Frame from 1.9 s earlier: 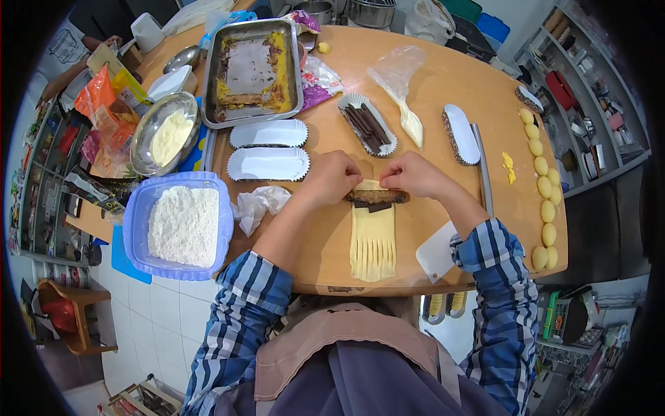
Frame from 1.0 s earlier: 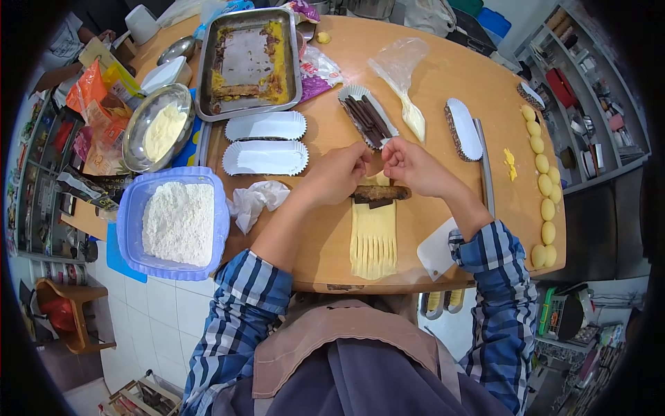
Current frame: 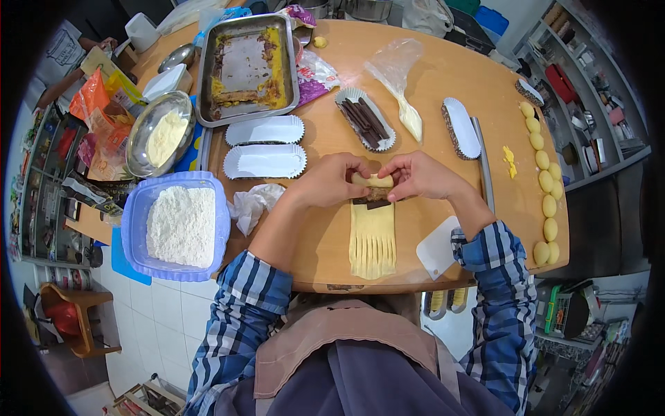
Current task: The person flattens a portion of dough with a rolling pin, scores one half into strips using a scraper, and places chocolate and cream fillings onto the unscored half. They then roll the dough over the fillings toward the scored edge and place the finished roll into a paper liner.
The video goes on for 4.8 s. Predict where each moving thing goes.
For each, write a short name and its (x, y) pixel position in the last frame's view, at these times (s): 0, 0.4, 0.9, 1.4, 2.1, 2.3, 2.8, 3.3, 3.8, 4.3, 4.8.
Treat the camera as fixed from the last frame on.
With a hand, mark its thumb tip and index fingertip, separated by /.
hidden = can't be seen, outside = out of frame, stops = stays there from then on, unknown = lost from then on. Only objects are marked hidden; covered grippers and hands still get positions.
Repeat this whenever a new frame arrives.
left hand: (364, 190)/(364, 181) (358, 198)/(363, 182) (361, 206)/(365, 204) (362, 220)/(371, 212) (352, 245)/(367, 219) (354, 261)/(371, 226) (349, 246)/(362, 218) (361, 202)/(361, 187) (358, 213)/(374, 200) (353, 223)/(374, 209) (359, 210)/(363, 196)
right hand: (389, 197)/(379, 180) (390, 205)/(383, 184) (392, 204)/(388, 195) (391, 217)/(385, 206) (395, 233)/(390, 216) (399, 233)/(391, 217) (407, 226)/(403, 214) (393, 201)/(392, 188) (395, 208)/(384, 195) (397, 216)/(384, 208) (394, 214)/(388, 207)

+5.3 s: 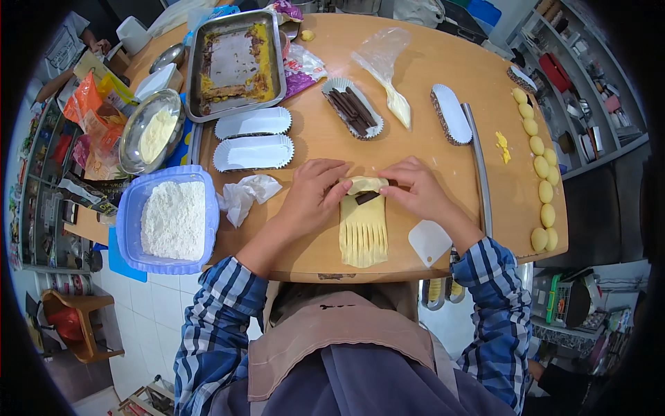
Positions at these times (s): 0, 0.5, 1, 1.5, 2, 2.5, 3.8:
left hand: (346, 190)/(346, 171) (341, 207)/(348, 192) (342, 198)/(347, 180) (345, 193)/(348, 177) (344, 196)/(346, 179) (336, 204)/(341, 193) (335, 217)/(342, 211)
right hand: (383, 191)/(382, 173) (387, 205)/(384, 192) (374, 208)/(376, 180) (370, 204)/(369, 179) (367, 203)/(370, 185) (371, 207)/(369, 186) (394, 214)/(387, 204)

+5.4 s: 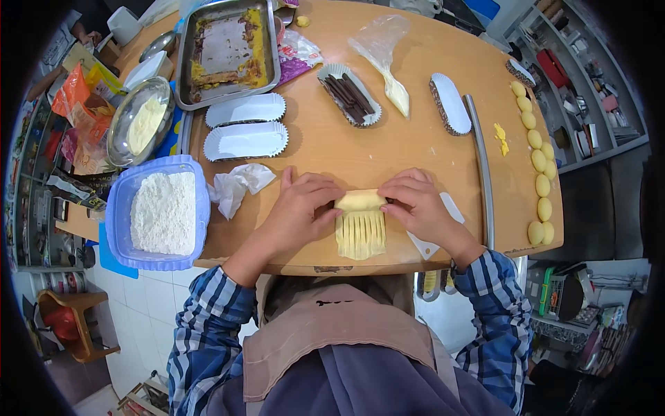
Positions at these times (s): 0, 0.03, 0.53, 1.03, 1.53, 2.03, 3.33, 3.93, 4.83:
scored dough sheet with filling: (361, 217) (360, 218) (363, 225) (361, 230) (364, 234) (366, 237) (365, 252) stops
white oblong paper liner: (450, 103) (450, 103) (450, 103) (450, 103) (450, 103) (450, 103) (450, 103) (454, 107) (380, 167)
left hand: (335, 215)/(341, 195) (334, 216)/(341, 197) (330, 233)/(343, 217) (329, 231)/(337, 217) (336, 239)/(340, 224) (341, 246)/(344, 227) (351, 273)/(349, 223) (353, 275)/(347, 222) (349, 271)/(341, 240)
right hand: (384, 211)/(381, 195) (385, 212)/(382, 197) (393, 225)/(391, 214) (392, 228)/(386, 217) (390, 236)/(387, 226) (391, 241)/(385, 224) (434, 161)/(440, 140) (456, 138)/(459, 132) (397, 258)/(395, 227)

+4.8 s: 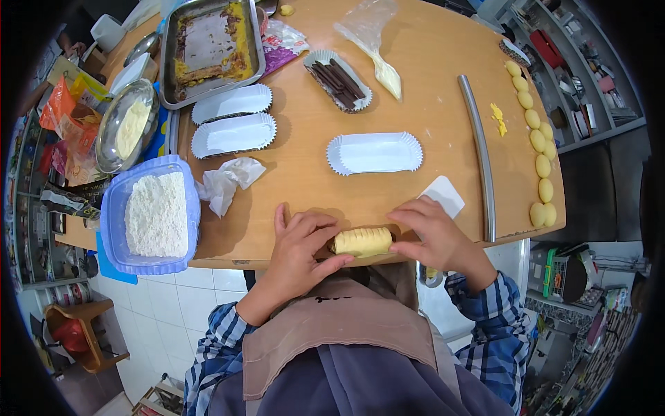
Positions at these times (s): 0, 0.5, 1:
scored dough sheet with filling: (363, 241) (363, 248) (364, 256)
left hand: (348, 261)/(338, 230) (347, 266)/(341, 245) (340, 269)/(347, 243)
right hand: (397, 246)/(393, 213) (384, 261)/(384, 234) (386, 265)/(378, 238)

